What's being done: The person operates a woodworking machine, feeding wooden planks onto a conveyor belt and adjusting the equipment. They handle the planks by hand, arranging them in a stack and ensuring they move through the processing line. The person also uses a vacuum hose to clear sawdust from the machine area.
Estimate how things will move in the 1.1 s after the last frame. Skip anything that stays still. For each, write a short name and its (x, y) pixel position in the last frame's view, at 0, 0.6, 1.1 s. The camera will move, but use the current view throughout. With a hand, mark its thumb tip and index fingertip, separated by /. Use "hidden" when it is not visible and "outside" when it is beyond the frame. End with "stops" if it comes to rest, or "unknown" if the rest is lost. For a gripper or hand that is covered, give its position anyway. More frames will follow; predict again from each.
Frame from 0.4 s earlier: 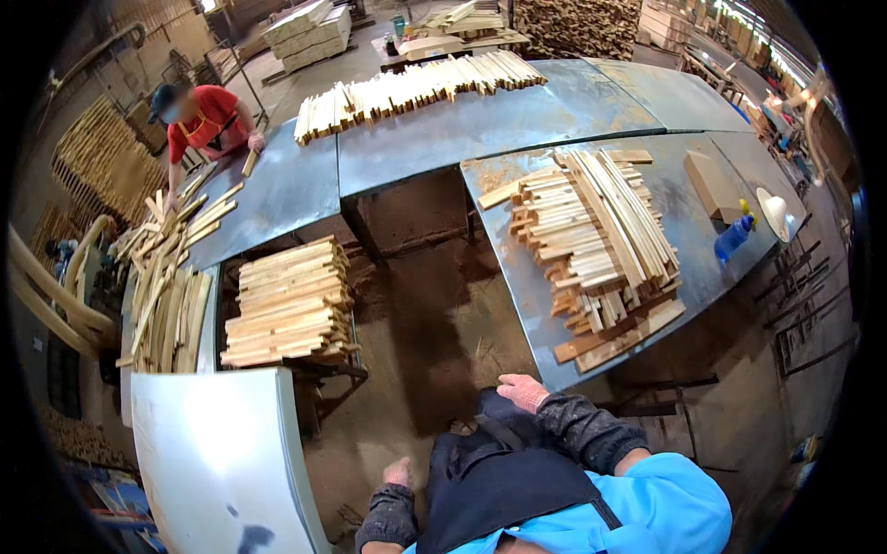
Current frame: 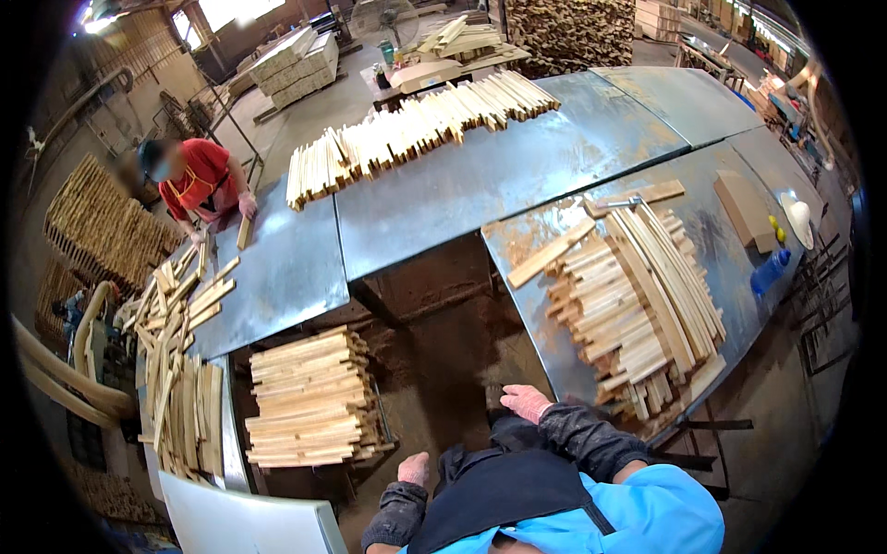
left hand: (419, 436)/(420, 441) (371, 341)/(376, 342) (369, 238)/(367, 241)
right hand: (502, 385)/(504, 371) (446, 290)/(454, 285) (428, 216)/(449, 206)

